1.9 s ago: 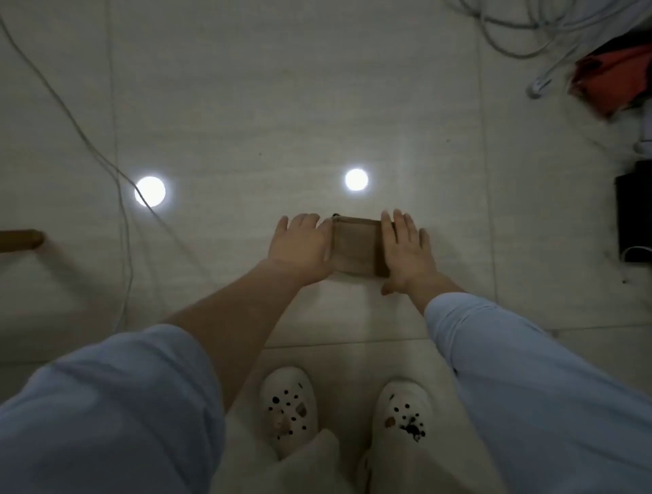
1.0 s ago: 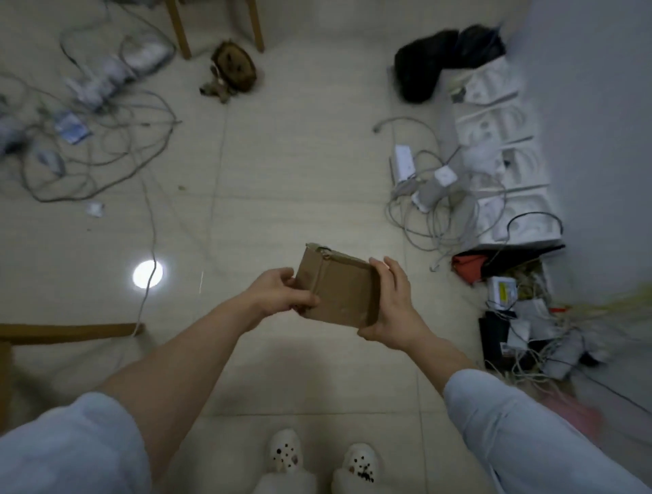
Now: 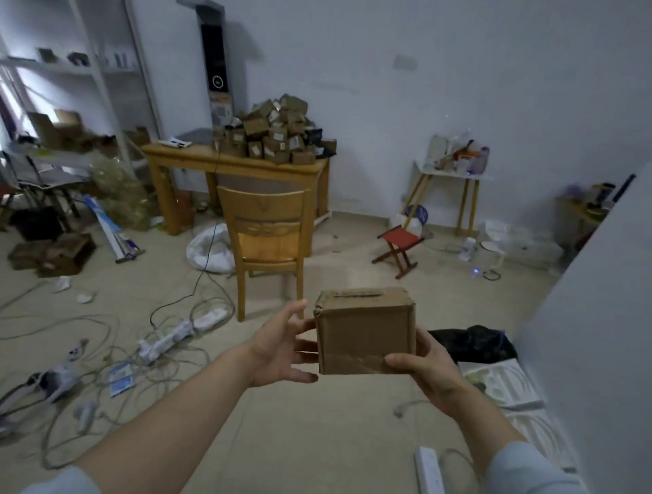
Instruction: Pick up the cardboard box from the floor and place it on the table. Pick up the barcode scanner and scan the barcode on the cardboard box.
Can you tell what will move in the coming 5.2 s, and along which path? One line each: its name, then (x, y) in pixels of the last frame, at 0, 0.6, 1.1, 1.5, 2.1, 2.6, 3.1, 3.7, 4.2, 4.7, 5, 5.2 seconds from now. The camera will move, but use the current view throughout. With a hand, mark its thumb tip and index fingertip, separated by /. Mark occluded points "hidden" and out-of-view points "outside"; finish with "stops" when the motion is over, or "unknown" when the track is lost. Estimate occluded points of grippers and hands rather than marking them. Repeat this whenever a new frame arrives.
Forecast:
small cardboard box with white label and red-blue sticker: (366, 331) (335, 195) (363, 163) (350, 154) (338, 134) (316, 131) (299, 118) (272, 114) (227, 106) (207, 110) stops
left hand: (316, 307)/(332, 326) (319, 188)/(320, 197) (358, 159)/(350, 169) (347, 160)/(331, 147) (331, 127)/(329, 144) (316, 127)/(311, 137) (305, 118)/(297, 126) (280, 115)/(269, 123) (230, 108)/(228, 111) (213, 110)/(207, 118) stops
right hand: (387, 370)/(389, 328) (364, 192)/(360, 207) (375, 164)/(370, 172) (361, 151)/(357, 160) (348, 140)/(346, 131) (329, 133)/(320, 133) (302, 118)/(297, 121) (280, 114)/(277, 119) (250, 113)/(246, 114) (227, 121)/(232, 111) (229, 124)/(237, 113) (230, 120)/(238, 116)

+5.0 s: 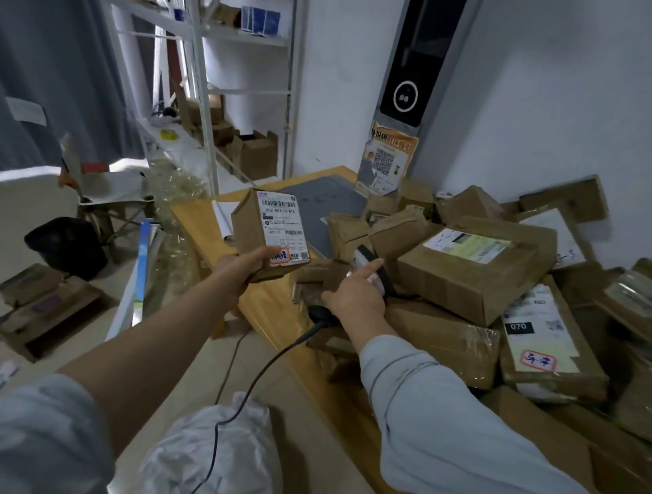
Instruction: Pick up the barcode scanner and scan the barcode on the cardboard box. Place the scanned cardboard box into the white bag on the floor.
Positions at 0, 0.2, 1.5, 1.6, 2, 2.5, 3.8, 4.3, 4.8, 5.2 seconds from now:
small cardboard box with white label and red-blue sticker: (271, 233) (276, 226) (326, 262) (323, 256) (335, 247) (324, 238) (211, 382) (196, 472) outside outside
gray corded barcode scanner: (359, 277) (354, 266) (387, 268) (398, 269) (388, 270) (390, 277) (258, 383) (249, 455) (257, 450) (265, 444)
left hand: (282, 251)/(269, 254) (283, 246)/(274, 247) (328, 272)/(303, 265) (324, 267)/(305, 267) (325, 262)/(313, 251) (314, 252)/(300, 233) (218, 367)/(206, 367) unknown
right hand: (330, 292)/(386, 256) (341, 281)/(383, 265) (373, 289)/(376, 287) (386, 288)/(394, 290) (374, 291)/(379, 288) (370, 315)/(378, 314) (233, 431)/(240, 425) outside (216, 488)/(220, 492) (225, 476)/(229, 478)

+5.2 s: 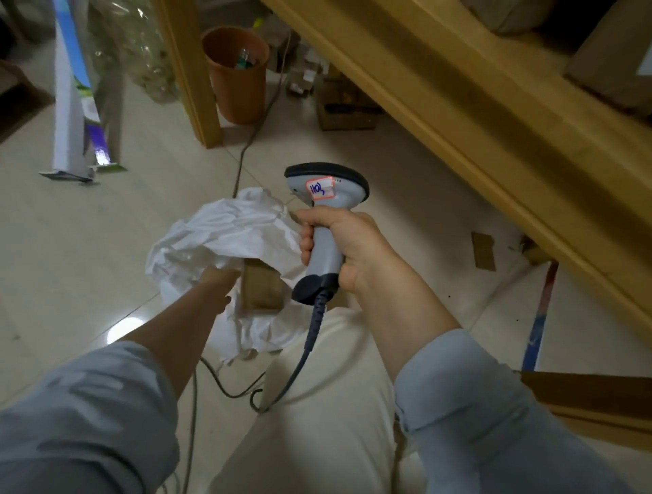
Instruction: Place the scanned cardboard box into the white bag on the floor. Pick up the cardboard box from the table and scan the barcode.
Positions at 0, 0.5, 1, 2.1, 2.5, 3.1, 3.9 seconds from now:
gray corded barcode scanner: (327, 212) (440, 213) hidden hidden hidden hidden hidden
left hand: (239, 270)/(225, 268) (317, 173)/(290, 127) unknown
right hand: (294, 220)/(301, 223) (385, 222)/(401, 229) unknown

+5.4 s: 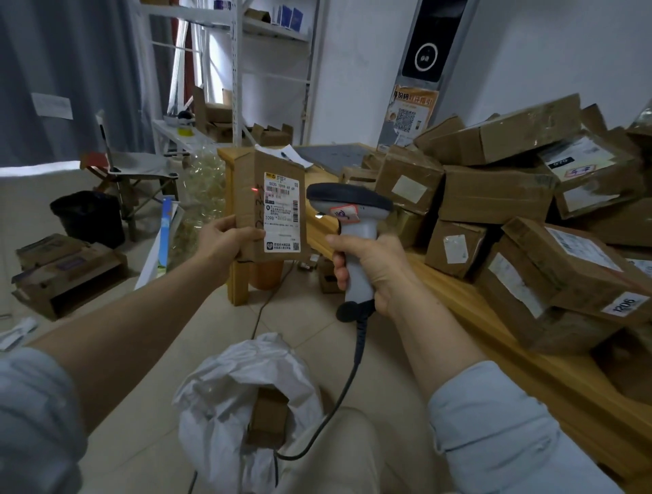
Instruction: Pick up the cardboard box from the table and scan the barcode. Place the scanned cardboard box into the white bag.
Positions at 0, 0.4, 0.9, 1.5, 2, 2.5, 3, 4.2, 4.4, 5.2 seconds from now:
gray corded barcode scanner: (354, 230) (326, 297) (304, 329) (319, 334) (326, 338) (342, 342) (460, 309) outside outside (494, 254)
cardboard box with white label with yellow corner: (271, 207) (237, 330) (233, 428) (268, 389) (263, 395) (244, 375) stops
cardboard box with red stripe and number sticker: (576, 267) (576, 267) (576, 267) (576, 267) (576, 267) (576, 267) (576, 267) (611, 247) (587, 203) (380, 186)
left hand: (263, 231)/(257, 218) (230, 321)/(216, 332) (233, 383)/(221, 394) (272, 361)/(263, 366) (267, 372)/(266, 363) (297, 340)/(295, 320) (401, 285)/(398, 261) (611, 263)/(565, 260) (561, 224)/(530, 215) (354, 160)/(340, 148)
right hand: (325, 239)/(335, 245) (299, 303)/(307, 305) (287, 332)/(291, 332) (305, 338)/(309, 337) (311, 342)/(316, 341) (326, 345)/(329, 344) (426, 316)/(436, 319) outside (637, 308)/(643, 303) (450, 268)/(462, 275)

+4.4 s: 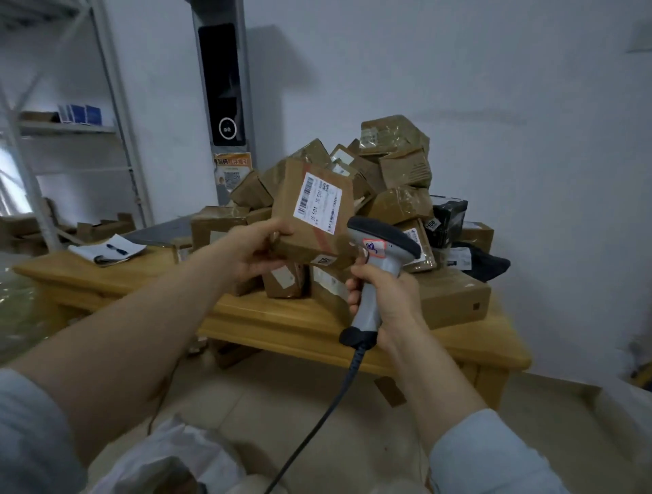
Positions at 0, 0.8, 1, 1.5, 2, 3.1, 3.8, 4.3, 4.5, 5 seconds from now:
gray corded barcode scanner: (379, 262) (240, 273) (228, 279) (200, 291) (170, 312) (193, 419) (208, 427) (217, 428) (213, 434) (205, 441)
cardboard box with red stripe and number sticker: (314, 212) (174, 247) (167, 257) (138, 274) (111, 306) outside (160, 468) (174, 468) (164, 477) (164, 477)
left hand: (298, 232)/(287, 232) (114, 237)/(103, 230) (107, 244)/(93, 240) (75, 264)/(64, 260) (42, 295)/(27, 292) (89, 490)/outside (135, 468)/(129, 479) (143, 489)/(145, 485) outside outside
right hand: (349, 271)/(352, 266) (214, 298)/(222, 299) (206, 303)/(213, 303) (181, 318)/(185, 320) (149, 337)/(155, 336) (183, 437)/(182, 434) (197, 444)/(195, 442) (207, 444)/(205, 440) (204, 451)/(207, 447) (197, 455)/(201, 453)

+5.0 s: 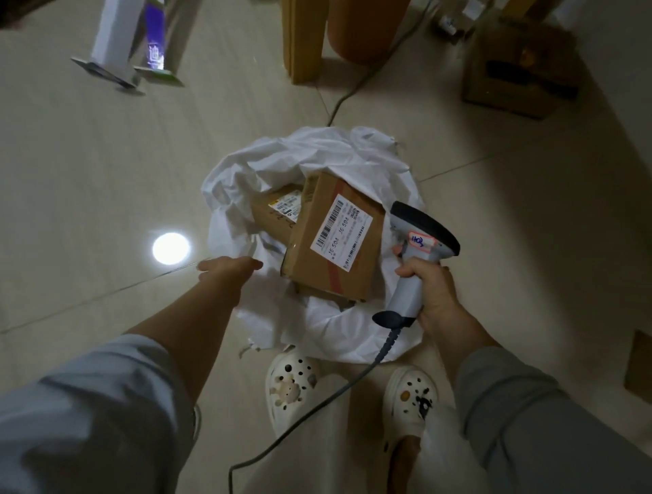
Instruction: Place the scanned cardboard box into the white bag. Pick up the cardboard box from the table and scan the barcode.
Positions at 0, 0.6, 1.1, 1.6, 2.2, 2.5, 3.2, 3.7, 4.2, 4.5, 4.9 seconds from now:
gray corded barcode scanner: (418, 255) (425, 244) (567, 252) outside hidden hidden hidden hidden hidden hidden hidden
white woven bag: (311, 244) (315, 250) (317, 241) (300, 353) outside outside outside hidden hidden hidden hidden
left hand: (260, 262)/(203, 266) (235, 250)/(232, 257) (165, 116)/(148, 111) (97, 260)/(49, 262) (378, 279)/(288, 76) unknown
right hand: (396, 270)/(398, 260) (403, 259)/(410, 252) (522, 266)/(530, 260) (610, 391)/(610, 359) unknown

